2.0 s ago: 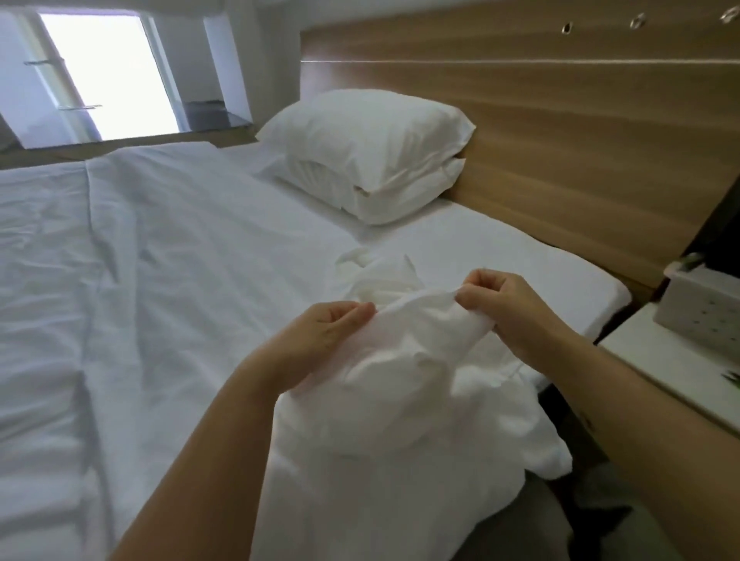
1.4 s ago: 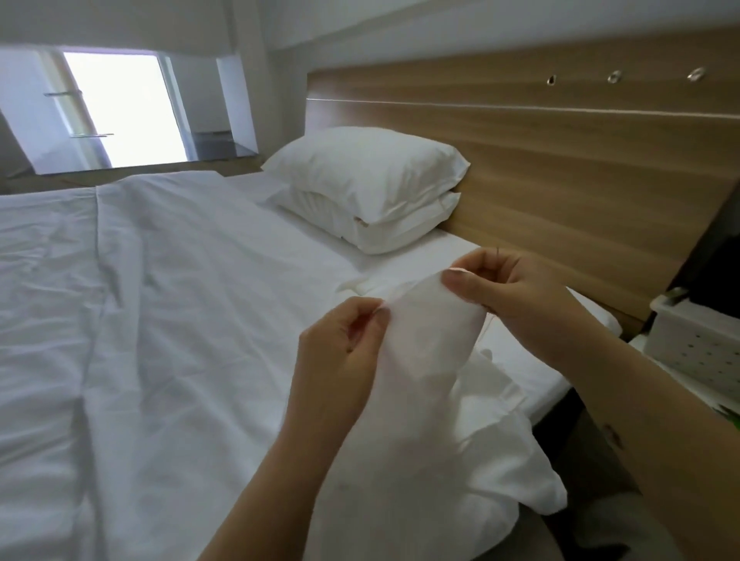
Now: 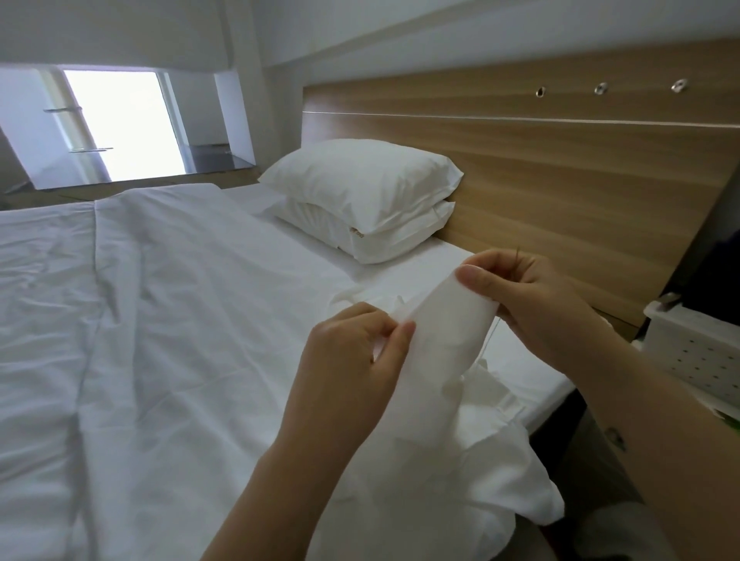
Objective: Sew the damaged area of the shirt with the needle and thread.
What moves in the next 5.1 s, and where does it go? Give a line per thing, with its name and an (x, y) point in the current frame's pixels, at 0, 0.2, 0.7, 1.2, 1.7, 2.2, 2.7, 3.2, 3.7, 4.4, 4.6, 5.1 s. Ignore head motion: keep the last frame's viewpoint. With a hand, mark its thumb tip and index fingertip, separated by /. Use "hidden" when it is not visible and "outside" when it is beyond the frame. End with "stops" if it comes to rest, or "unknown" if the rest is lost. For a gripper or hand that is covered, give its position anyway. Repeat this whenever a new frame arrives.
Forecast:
white shirt: (428, 434) (429, 432) (428, 411) (425, 453) (425, 447) (435, 444) (441, 437) (431, 449) (431, 437) (436, 426) (438, 427) (439, 441)
sewing needle with white thread: (517, 256) (525, 260) (542, 240) (523, 315) (520, 307) (502, 292) (506, 285) (506, 309) (497, 299) (543, 258) (581, 197) (463, 347)
left hand: (407, 318)/(403, 344) (400, 318)/(398, 343) (403, 308)/(397, 324) (408, 372)/(402, 387) (397, 353)/(391, 369) (442, 335)/(425, 301) (451, 322)/(454, 323) (457, 367)/(472, 373) (463, 379)/(460, 358) (449, 342)/(477, 324) (453, 339)/(473, 313) (467, 375)/(478, 340)
right hand: (462, 277)/(454, 278) (469, 274)/(462, 279) (481, 248)/(473, 252) (477, 343)/(470, 344) (465, 324)/(468, 326) (451, 315)/(450, 318) (454, 313)/(460, 316) (470, 346)/(457, 350) (465, 340)/(454, 337) (534, 258)/(503, 263) (575, 188)/(554, 178) (471, 343)/(472, 348)

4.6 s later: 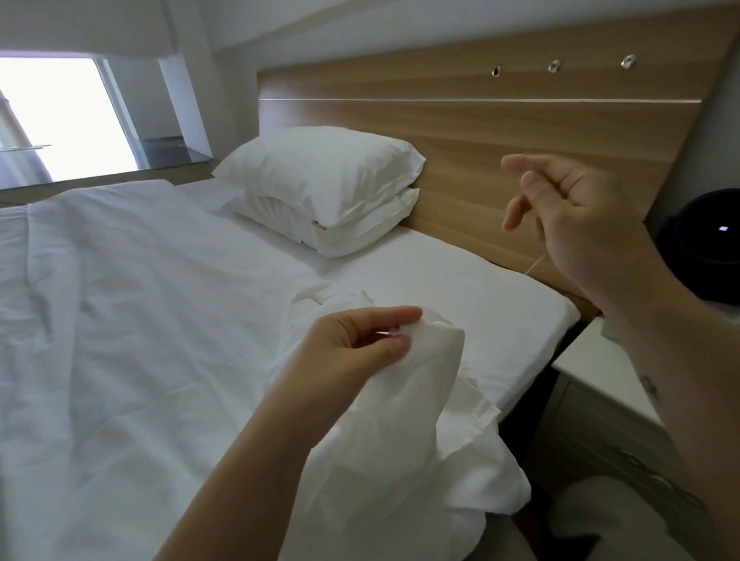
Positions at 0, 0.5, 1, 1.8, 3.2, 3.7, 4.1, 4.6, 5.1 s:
white shirt: (393, 440) (393, 457) (388, 447) (366, 405) (371, 350) (377, 356) (389, 381) (393, 422) (382, 451)
sewing needle with white thread: (532, 179) (415, 350) (427, 322) (390, 317) (505, 91) (542, 145) (454, 227) (405, 250) (373, 285)
left hand: (407, 340)/(425, 311) (419, 381)/(432, 340) (408, 364)/(415, 321) (325, 262)/(319, 239) (321, 245)/(312, 223) (317, 245)/(309, 221) (346, 254)/(342, 227) (388, 332)/(404, 299) (401, 391)/(412, 339)
right hand: (526, 169)/(504, 160) (424, 345)/(424, 351) (433, 310)/(427, 310) (371, 375)/(380, 357) (506, 88)/(512, 94) (564, 154)/(555, 156) (444, 232)/(437, 251) (413, 260)/(417, 262) (378, 290)/(387, 299)

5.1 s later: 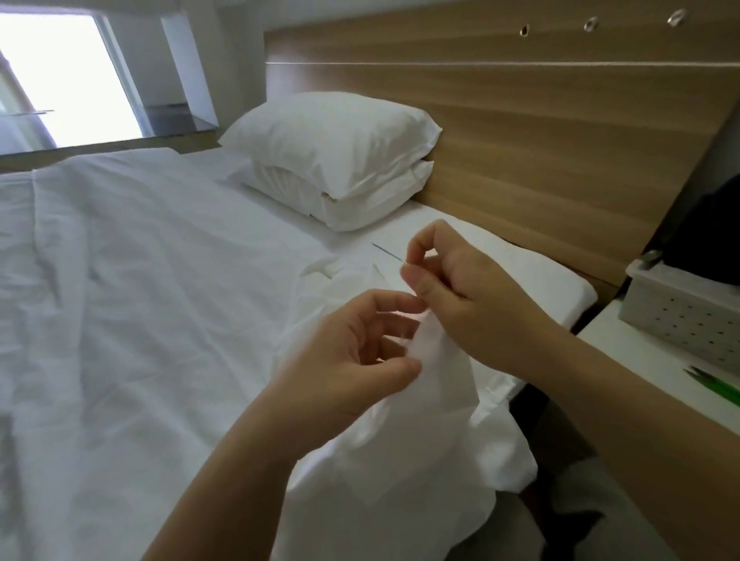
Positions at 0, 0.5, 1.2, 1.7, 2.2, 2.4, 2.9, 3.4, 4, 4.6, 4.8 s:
white shirt: (399, 428) (420, 419) (419, 429) (451, 433) (443, 439) (448, 436) (458, 433) (453, 408) (448, 411) (448, 391) (440, 407)
sewing needle with white thread: (392, 254) (439, 216) (514, 282) (543, 273) (535, 263) (540, 255) (497, 289) (500, 258) (481, 258) (513, 217) (482, 259)
left hand: (420, 367)/(433, 314) (418, 299)/(435, 322) (492, 356)/(473, 355) (506, 358)/(501, 341) (514, 352)/(492, 356) (513, 347)/(499, 361) (512, 352)/(498, 362) (493, 331)/(486, 325) (506, 328)/(496, 312) (485, 256)/(483, 286) (480, 308)/(474, 331)
right hand: (397, 261)/(407, 269) (441, 222)/(450, 231) (511, 288)/(512, 291) (538, 284)/(542, 288) (529, 270)/(536, 277) (533, 265)/(541, 271) (506, 295)/(508, 294) (506, 270)/(507, 273) (495, 263)/(494, 260) (515, 218)/(517, 227) (485, 265)/(490, 274)

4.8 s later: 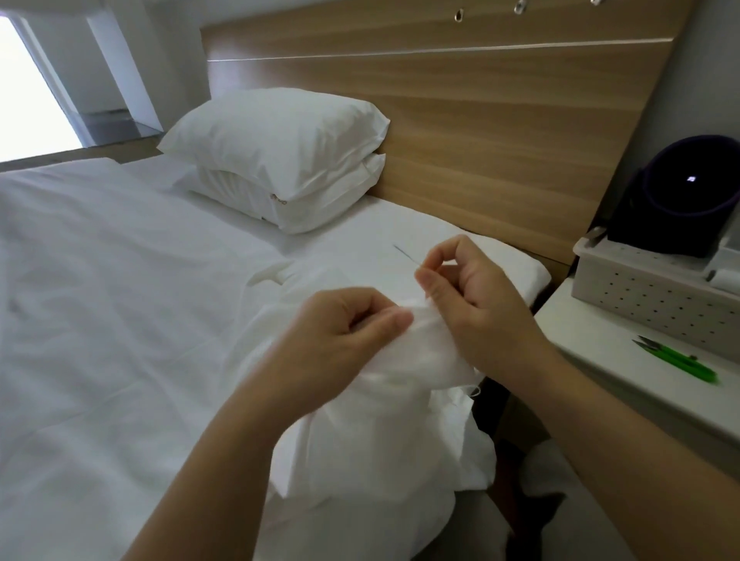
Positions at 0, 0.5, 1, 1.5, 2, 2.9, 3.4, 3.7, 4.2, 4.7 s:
white shirt: (376, 422) (378, 438) (389, 440) (385, 435) (386, 435) (379, 431) (377, 428) stops
sewing needle with white thread: (410, 258) (415, 279) (412, 262) (422, 263) (418, 320) (419, 319) (418, 321) (414, 320) (393, 313) (402, 309)
left hand: (411, 311)/(407, 335) (427, 340)/(429, 356) (425, 337)/(432, 337) (434, 338)/(422, 360) (411, 330)/(403, 348) (403, 320)/(384, 339) (404, 326)/(389, 340) (412, 322)/(405, 339) (396, 308)/(406, 326) (396, 316)/(404, 328)
right hand: (414, 264)/(420, 273) (420, 286)/(426, 296) (418, 269)/(426, 279) (425, 273)/(431, 280) (424, 318)/(416, 306) (422, 317)/(425, 307) (436, 318)/(421, 303) (419, 318)/(413, 306) (409, 326)/(390, 327) (412, 278)/(404, 316)

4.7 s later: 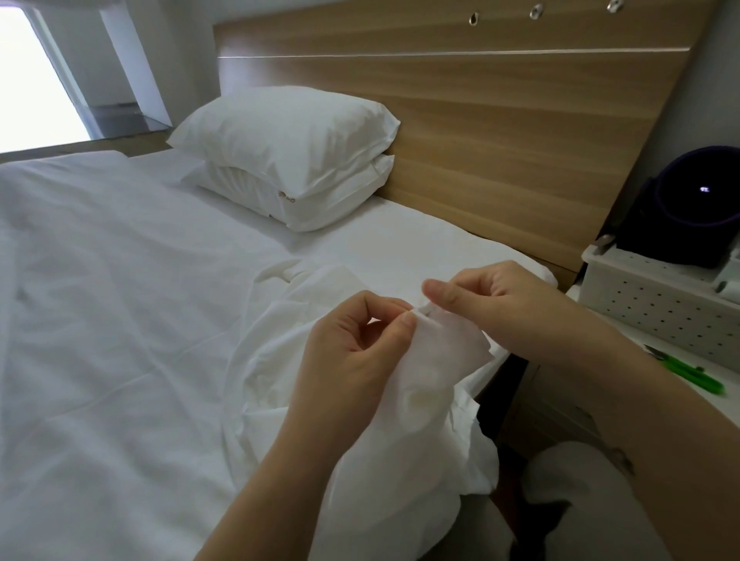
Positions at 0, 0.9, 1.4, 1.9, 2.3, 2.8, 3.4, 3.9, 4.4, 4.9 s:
white shirt: (393, 422) (393, 414) (385, 414) (385, 415) (383, 417) (381, 416) (380, 412) (375, 415) (371, 415) (380, 414)
sewing needle with white thread: (419, 308) (426, 273) (430, 255) (471, 239) (451, 241) (406, 278) (459, 239) (501, 244) (479, 281) (405, 250)
left hand: (411, 315)/(421, 327) (435, 310)/(431, 317) (412, 315)/(419, 330) (403, 322)/(398, 333) (406, 334)/(398, 346) (419, 334)/(410, 342) (405, 338)/(399, 348) (399, 333)/(392, 342) (391, 325)/(380, 335) (407, 327)/(402, 338)
right hand: (431, 277)/(419, 315) (415, 285)/(406, 334) (418, 254)/(411, 274) (467, 228)/(457, 237) (445, 233)/(437, 246) (408, 288)/(395, 310) (456, 234)/(447, 239) (508, 235)/(496, 246) (476, 277)/(472, 291) (402, 261)/(391, 287)

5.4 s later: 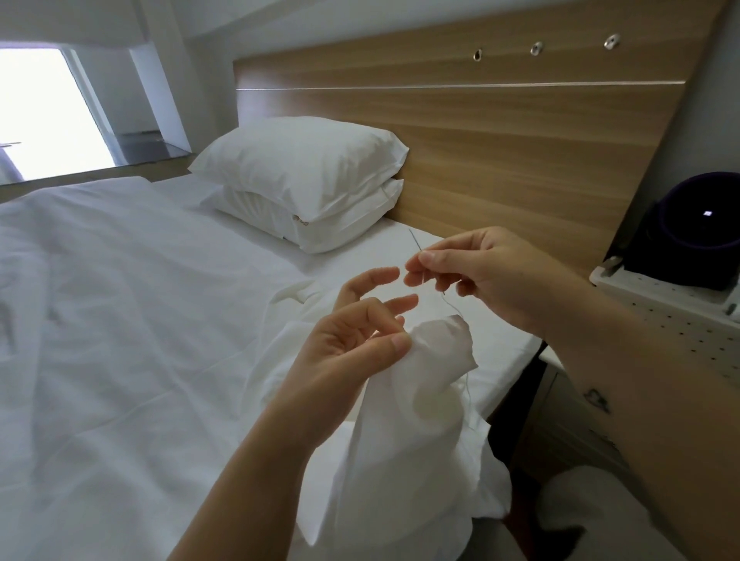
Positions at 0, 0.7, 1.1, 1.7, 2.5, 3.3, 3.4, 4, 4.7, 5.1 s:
sewing needle with white thread: (422, 251) (428, 252) (461, 239) (410, 316) (413, 326) (412, 272) (427, 279) (415, 309) (421, 308) (422, 310)
left hand: (413, 343)/(403, 354) (411, 344)/(409, 353) (399, 327)/(396, 336) (396, 317)/(410, 323) (389, 314)/(403, 317) (391, 312)/(405, 319) (393, 314)/(406, 320) (397, 314)/(406, 323) (400, 315)/(409, 324) (403, 316)/(412, 327)
right hand: (419, 256)/(404, 272) (423, 251)/(409, 266) (451, 231)/(439, 245) (405, 319)/(407, 303) (409, 334)/(411, 319) (424, 279)/(409, 275) (425, 276)/(412, 284) (418, 299)/(404, 308) (418, 299)/(406, 308) (417, 303)/(407, 314)

